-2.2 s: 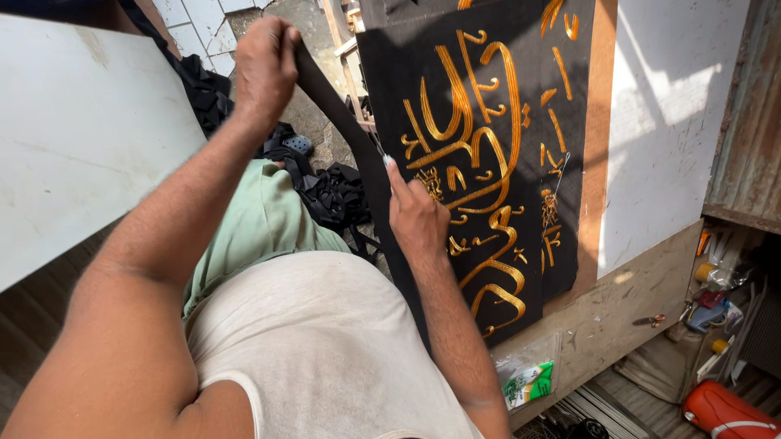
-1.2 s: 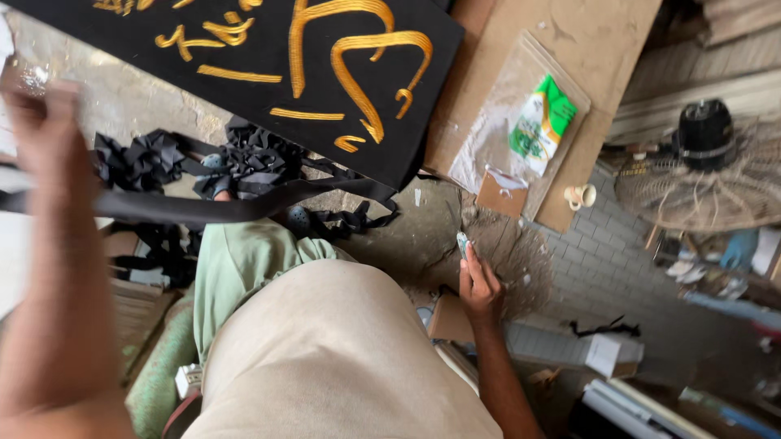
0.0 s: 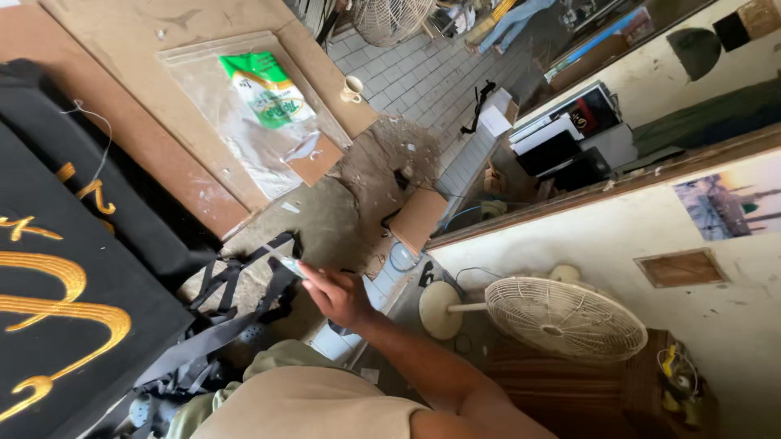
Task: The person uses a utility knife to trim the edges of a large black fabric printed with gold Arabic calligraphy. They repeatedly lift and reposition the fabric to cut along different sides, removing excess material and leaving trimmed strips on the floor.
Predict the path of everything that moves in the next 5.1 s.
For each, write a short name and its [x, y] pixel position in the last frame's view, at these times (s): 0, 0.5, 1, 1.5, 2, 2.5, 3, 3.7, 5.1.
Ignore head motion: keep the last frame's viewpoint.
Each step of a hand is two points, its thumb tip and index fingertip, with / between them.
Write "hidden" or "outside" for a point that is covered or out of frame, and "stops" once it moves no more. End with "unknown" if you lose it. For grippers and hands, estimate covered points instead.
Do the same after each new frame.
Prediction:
teal utility knife: [290, 263] [64, 368] outside outside outside outside outside [285, 277] [201, 285]
right hand: [309, 283]/[302, 263] [108, 385]/[68, 366] outside outside outside outside outside [296, 279]/[275, 269] [185, 304]/[216, 275]

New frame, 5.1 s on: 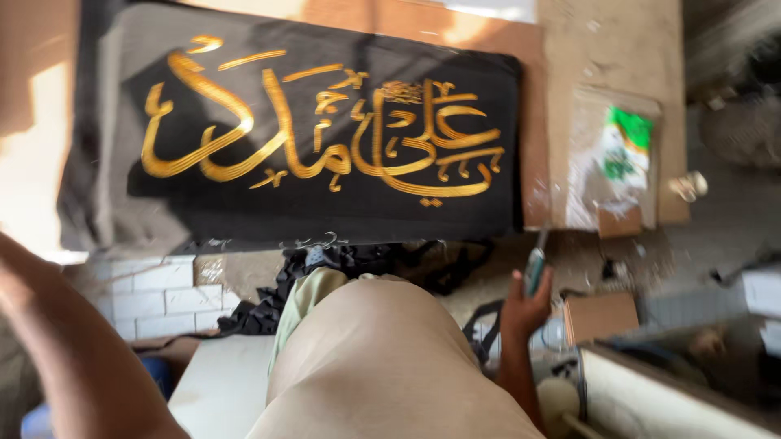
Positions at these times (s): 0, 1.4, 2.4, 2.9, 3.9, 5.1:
teal utility knife: [535, 266] [551, 198] [274, 249] [194, 289] [255, 286] [617, 293]
black panel with large gold calligraphy: [323, 134] [321, 167] [358, 190] [349, 186] stops
black fabric strip: hidden hidden hidden [273, 307] [259, 308] [391, 353]
right hand: [517, 270]/[547, 267] [541, 205]/[541, 212] [290, 262]/[268, 234] [225, 293]/[191, 286] [277, 290]/[255, 280] [620, 306]/[617, 287]

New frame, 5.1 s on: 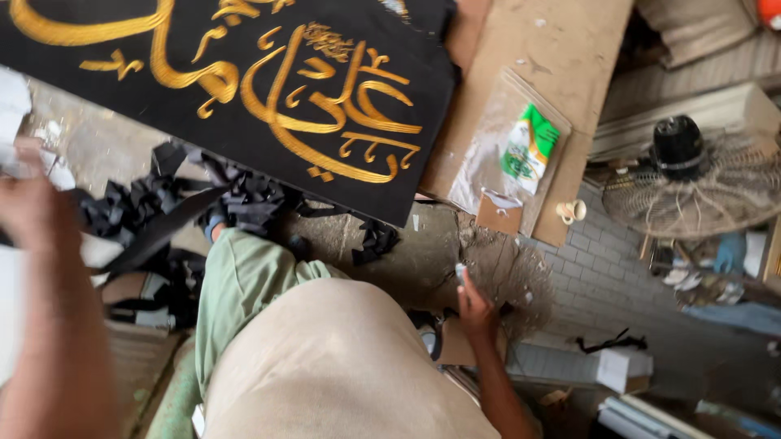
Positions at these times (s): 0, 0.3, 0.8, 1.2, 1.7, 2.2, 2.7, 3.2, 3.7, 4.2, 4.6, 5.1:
teal utility knife: [461, 272] [442, 314] [466, 321] [419, 267] [173, 94] [102, 107] [94, 103] [354, 244] [398, 271] [392, 221] [273, 92] [300, 102]
black panel with large gold calligraphy: [214, 67] [215, 52] [324, 9] [307, 40] [309, 20] [303, 6] [303, 6] [303, 6] [313, 23] [274, 7] [117, 13] [189, 10]
black fabric strip: hidden hidden hidden hidden hidden [150, 152] [160, 170] [172, 199] hidden hidden hidden hidden
left hand: [100, 123]/[83, 126] [255, 119]/[242, 110] outside [144, 97]/[106, 76] [72, 72]/[82, 79] [67, 90]/[77, 98] [48, 90]/[49, 96] [55, 167]/[54, 167] [294, 176]/[290, 183] [172, 165]/[166, 165] outside outside
right hand: [460, 286]/[463, 266] [439, 328]/[451, 311] [457, 327]/[474, 317] [411, 278]/[426, 263] [191, 121]/[181, 87] [145, 135]/[107, 106] [134, 127]/[102, 101] [367, 257]/[354, 237] [395, 289]/[406, 268] [380, 236]/[399, 221] [265, 119]/[281, 92] [292, 111]/[310, 91]

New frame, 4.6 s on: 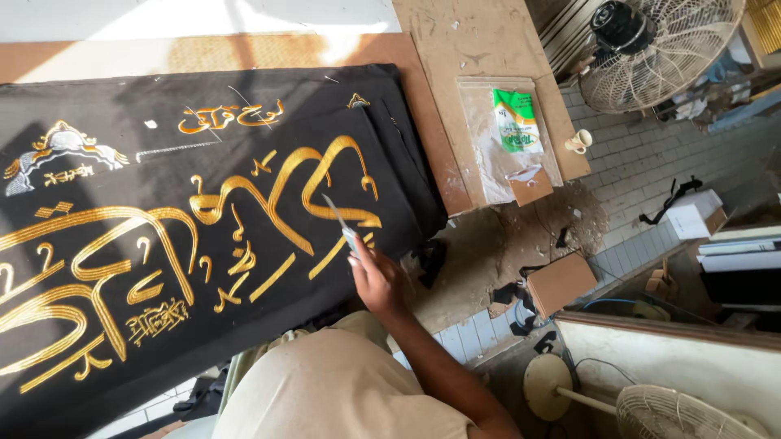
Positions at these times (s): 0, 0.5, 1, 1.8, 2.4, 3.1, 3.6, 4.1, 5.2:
teal utility knife: [350, 238] [360, 226] [108, 309] [4, 385] [199, 319] [465, 250] [505, 287] [538, 349] [237, 294]
black panel with large gold calligraphy: [183, 250] [230, 213] [239, 218] [227, 216] [227, 216] [227, 216] [236, 230] [264, 169] [227, 168]
black fabric strip: hidden hidden hidden [139, 385] [129, 388] [310, 325] [402, 293] [402, 293] hidden
left hand: [84, 362]/[65, 366] [28, 354]/[22, 337] [4, 370]/[18, 366] outside outside unknown
right hand: [355, 259]/[357, 235] [359, 236]/[362, 214] [136, 312]/[101, 300] [49, 376]/outside [230, 313]/[197, 316] [491, 251]/[464, 248] [507, 301]/[506, 278] [530, 348]/[534, 329] [260, 300]/[238, 286]

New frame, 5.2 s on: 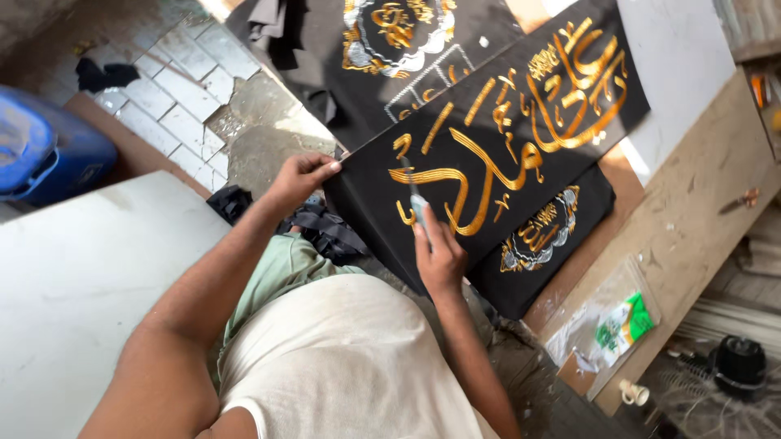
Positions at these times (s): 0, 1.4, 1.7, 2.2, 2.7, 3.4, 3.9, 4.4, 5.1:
teal utility knife: [417, 205] [427, 297] [487, 370] [499, 394] [522, 360] [553, 283] [558, 287] [554, 301] [540, 356]
black panel with large gold calligraphy: [506, 134] [498, 165] [498, 165] [519, 160] outside hidden hidden hidden hidden
black panel with calligraphy grid and two medallions: [433, 85] [433, 85] [433, 85] [433, 85] [433, 85] [433, 85] [487, 150] [486, 160] [446, 205]
black fabric strip: [366, 232] [355, 248] [378, 267] hidden hidden hidden hidden hidden hidden
left hand: [348, 159]/[348, 163] [310, 182]/[303, 179] [336, 217]/[315, 198] [443, 211]/[440, 197] outside [398, 37]/[405, 16] [318, 41]/[309, 1] [327, 18]/[303, 6] [288, 82]/[287, 96]
right hand: [419, 225]/[428, 204] [440, 318]/[430, 299] [485, 383]/[491, 362] [492, 399]/[512, 391] [521, 353]/[542, 360] [542, 276]/[578, 294] [556, 277]/[576, 282] [553, 295]/[567, 296] [535, 346]/[547, 353]

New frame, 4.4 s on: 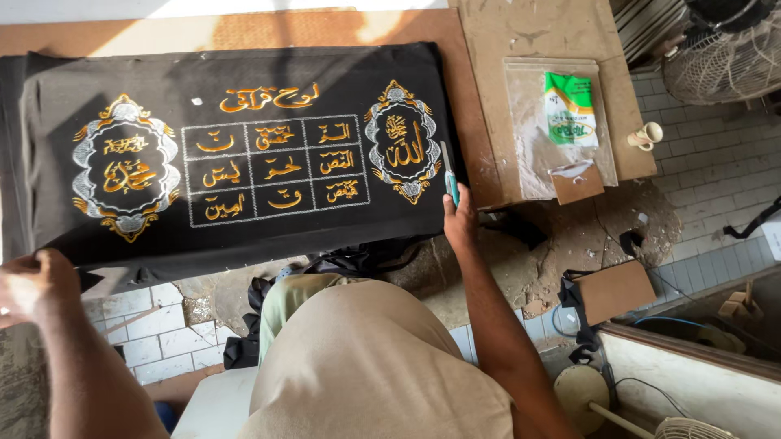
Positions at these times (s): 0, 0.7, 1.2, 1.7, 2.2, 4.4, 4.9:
teal utility knife: [450, 184] [504, 223] [256, 208] [89, 333] [87, 332] [555, 241] [582, 295]
black panel with calligraphy grid and two medallions: [276, 167] [316, 214] [290, 211] [307, 200] [307, 200] [307, 200] [309, 188]
black fabric strip: hidden hidden hidden [203, 320] [207, 319] [279, 389] hidden
left hand: [43, 245]/[27, 254] [84, 302]/[104, 305] [97, 312]/[110, 308] [69, 329]/[81, 325] [84, 328]/[85, 330] [211, 382]/[184, 397] [380, 224]/[371, 217]
right hand: [442, 182]/[456, 167] [490, 223]/[508, 214] [261, 229]/[257, 206] [112, 336]/[68, 334] [112, 333]/[81, 333] [562, 251]/[551, 231] [587, 313]/[590, 293]

